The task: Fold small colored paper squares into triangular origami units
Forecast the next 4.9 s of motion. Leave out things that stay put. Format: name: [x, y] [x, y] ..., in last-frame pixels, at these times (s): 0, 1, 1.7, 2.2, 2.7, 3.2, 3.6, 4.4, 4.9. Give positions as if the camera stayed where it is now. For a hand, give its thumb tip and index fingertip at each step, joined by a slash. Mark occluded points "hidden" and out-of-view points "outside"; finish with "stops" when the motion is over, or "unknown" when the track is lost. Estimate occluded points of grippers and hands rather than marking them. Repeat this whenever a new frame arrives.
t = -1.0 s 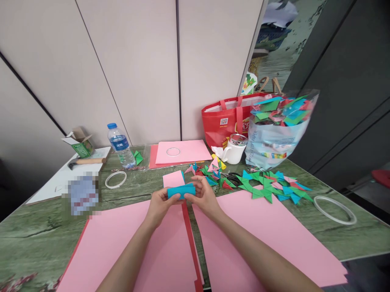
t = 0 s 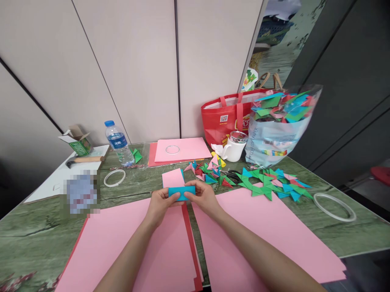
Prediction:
left hand: [182, 194]/[182, 193] [180, 192]/[184, 196] [180, 191]/[182, 198] [180, 191]/[184, 195] [181, 191]/[185, 196] [182, 192]/[183, 198] [185, 197]/[184, 199] [186, 201]/[182, 184] [187, 206]/[188, 198]
right hand: [185, 194]/[185, 187] [185, 194]/[184, 191] [185, 193]/[186, 189] [185, 193]/[185, 189] [186, 193]/[186, 192] [185, 193]/[186, 192] [186, 192]/[185, 195] [186, 193]/[185, 195] [185, 195]/[184, 198]

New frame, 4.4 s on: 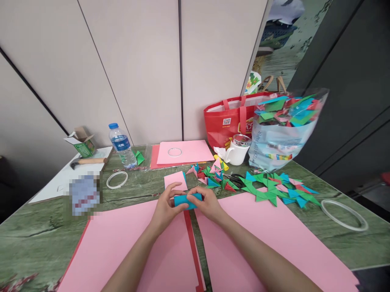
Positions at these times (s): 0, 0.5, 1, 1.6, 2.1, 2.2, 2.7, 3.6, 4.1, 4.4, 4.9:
blue paper square: [186, 201] [187, 204] [186, 197] [185, 195] [184, 195] [184, 194] [184, 193] [180, 197] [186, 186] stops
left hand: [189, 205]/[185, 187] [189, 210]/[191, 202] [187, 205]/[187, 202] [186, 203]/[185, 195] [186, 207]/[188, 191] [187, 206]/[188, 191] [186, 207]/[185, 184] [174, 196]/[174, 180] [184, 199]/[185, 187] [187, 202]/[190, 202] [183, 196]/[172, 176]
right hand: [189, 196]/[188, 199] [188, 198]/[187, 201] [187, 208]/[187, 191] [194, 197]/[192, 185] [195, 190]/[192, 190] [193, 193]/[191, 189] [193, 191]/[194, 188] [185, 204]/[182, 193] [190, 191]/[193, 189] [190, 190]/[191, 190] [187, 198]/[188, 191]

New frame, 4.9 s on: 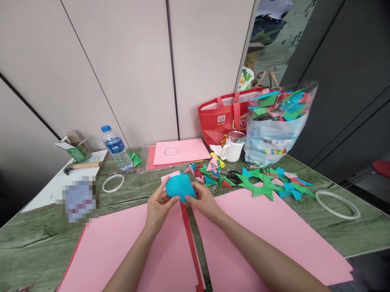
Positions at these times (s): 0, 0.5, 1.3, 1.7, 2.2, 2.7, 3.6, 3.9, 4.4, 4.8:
blue paper square: [180, 187] [180, 189] [179, 190] [180, 191] [178, 192] [182, 192] [178, 193] [182, 196] [180, 194] [178, 187]
left hand: [179, 196]/[167, 177] [181, 197]/[181, 190] [180, 196]/[180, 192] [179, 196]/[180, 192] [179, 196]/[179, 193] [180, 198]/[182, 193] [176, 193]/[180, 194] [178, 196]/[177, 187] [174, 192]/[164, 176] [173, 192]/[172, 182]
right hand: [184, 198]/[184, 190] [181, 203]/[185, 193] [182, 203]/[184, 196] [183, 201]/[184, 195] [183, 205]/[182, 193] [183, 201]/[183, 196] [185, 204]/[179, 197] [185, 196]/[186, 189] [186, 196]/[182, 192] [186, 201]/[179, 194]

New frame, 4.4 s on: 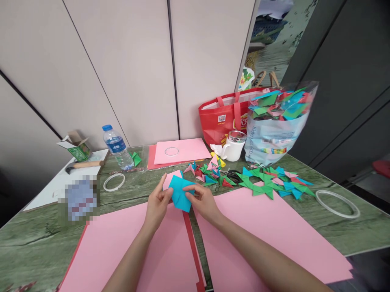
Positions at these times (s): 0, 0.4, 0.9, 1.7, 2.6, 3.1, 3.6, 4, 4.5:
blue paper square: [181, 193] [179, 186] [181, 184] [184, 183] [184, 185] [181, 184] [187, 198] [185, 193] [180, 191]
left hand: [175, 190]/[165, 175] [174, 191]/[173, 181] [177, 194]/[179, 186] [183, 199]/[180, 185] [183, 199]/[182, 190] [180, 197]/[179, 188] [179, 202]/[183, 197] [181, 197]/[182, 185] [176, 194]/[177, 185]
right hand: [187, 194]/[183, 191] [187, 199]/[180, 193] [183, 197]/[186, 196] [185, 194]/[191, 194] [185, 198]/[186, 193] [192, 193]/[189, 188] [190, 192]/[187, 191] [190, 192]/[186, 188] [185, 204]/[182, 197]

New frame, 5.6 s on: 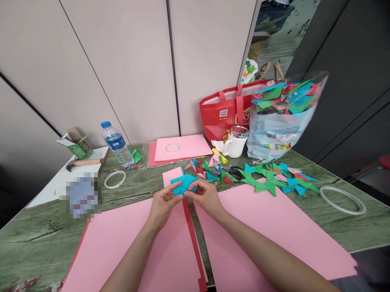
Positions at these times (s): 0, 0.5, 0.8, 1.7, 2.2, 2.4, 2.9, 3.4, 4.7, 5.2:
blue paper square: [184, 184] [184, 185] [184, 186] [182, 184] [187, 193] [187, 193] [185, 196] [185, 198] [187, 198] [188, 201]
left hand: [183, 196]/[180, 180] [185, 197]/[181, 181] [185, 196]/[181, 182] [181, 195]/[177, 179] [188, 201]/[185, 184] [183, 193]/[185, 194] [184, 196]/[183, 199] [184, 198]/[182, 201] [181, 192]/[182, 194] [182, 198]/[178, 192]
right hand: [185, 192]/[190, 192] [186, 192]/[190, 193] [186, 191]/[190, 193] [192, 192]/[190, 184] [187, 198]/[184, 192] [187, 199]/[184, 192] [186, 202]/[185, 196] [186, 203]/[185, 197] [185, 202]/[186, 198] [186, 203]/[187, 189]

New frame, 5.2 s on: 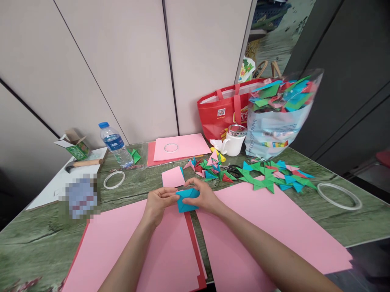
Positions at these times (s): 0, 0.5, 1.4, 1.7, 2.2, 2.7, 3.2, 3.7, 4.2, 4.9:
blue paper square: [187, 200] [187, 202] [188, 202] [187, 202] [189, 192] [186, 198] [179, 192] [174, 188] [179, 185] [180, 184]
left hand: [181, 198]/[177, 191] [182, 199]/[176, 194] [178, 195]/[176, 191] [178, 192]/[173, 187] [184, 194]/[184, 196] [182, 191]/[180, 196] [176, 190]/[176, 188] [173, 187]/[172, 179] [179, 192]/[180, 180] [182, 194]/[178, 178]
right hand: [185, 202]/[185, 189] [186, 205]/[183, 191] [186, 205]/[183, 195] [185, 205]/[182, 195] [185, 191]/[187, 190] [186, 186]/[188, 189] [185, 189]/[188, 188] [184, 197]/[179, 192] [183, 194]/[186, 194] [184, 191]/[189, 189]

